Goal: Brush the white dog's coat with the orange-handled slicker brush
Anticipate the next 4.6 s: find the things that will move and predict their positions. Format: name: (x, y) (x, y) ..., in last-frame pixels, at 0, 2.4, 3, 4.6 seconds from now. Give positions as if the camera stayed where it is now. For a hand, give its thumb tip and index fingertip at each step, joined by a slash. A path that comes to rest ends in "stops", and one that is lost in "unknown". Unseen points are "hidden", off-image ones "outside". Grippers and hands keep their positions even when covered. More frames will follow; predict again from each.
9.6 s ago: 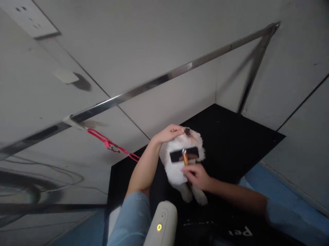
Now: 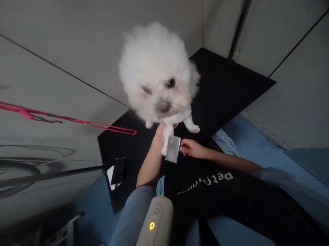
orange-handled slicker brush: (176, 149) (201, 141) (194, 165) (186, 141)
small fluffy white dog: (162, 89) (158, 109) (150, 103) hidden
left hand: (167, 118)/(170, 118) (192, 117)/(191, 121) (174, 125)/(178, 131) unknown
right hand: (181, 154)/(182, 154) (204, 145)/(199, 145) (198, 168)/(195, 170) (188, 149)/(184, 148)

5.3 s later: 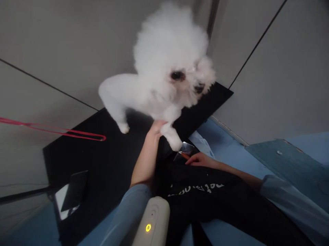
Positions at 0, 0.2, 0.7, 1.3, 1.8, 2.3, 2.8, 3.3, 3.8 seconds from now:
orange-handled slicker brush: (185, 154) (184, 158) (176, 147) (153, 119) (157, 124) (161, 131) (158, 116) (168, 135) (161, 129)
small fluffy white dog: (157, 85) (155, 84) (168, 81) (191, 98) (196, 96) (193, 95) (195, 92) (196, 93) (196, 98)
left hand: (168, 117)/(168, 116) (167, 114)/(168, 114) (178, 117)/(175, 115) (128, 91)/(141, 96) (128, 93)/(142, 99) (131, 97)/(144, 108) (132, 99)/(145, 109) (135, 99)/(145, 103) (133, 105)/(144, 110)
right hand: (187, 162)/(182, 162) (187, 163)/(183, 164) (181, 156)/(177, 158) (158, 126)/(156, 123) (162, 126)/(160, 125) (164, 130)/(161, 129) (167, 124)/(162, 122) (171, 137)/(166, 135) (167, 137)/(163, 134)

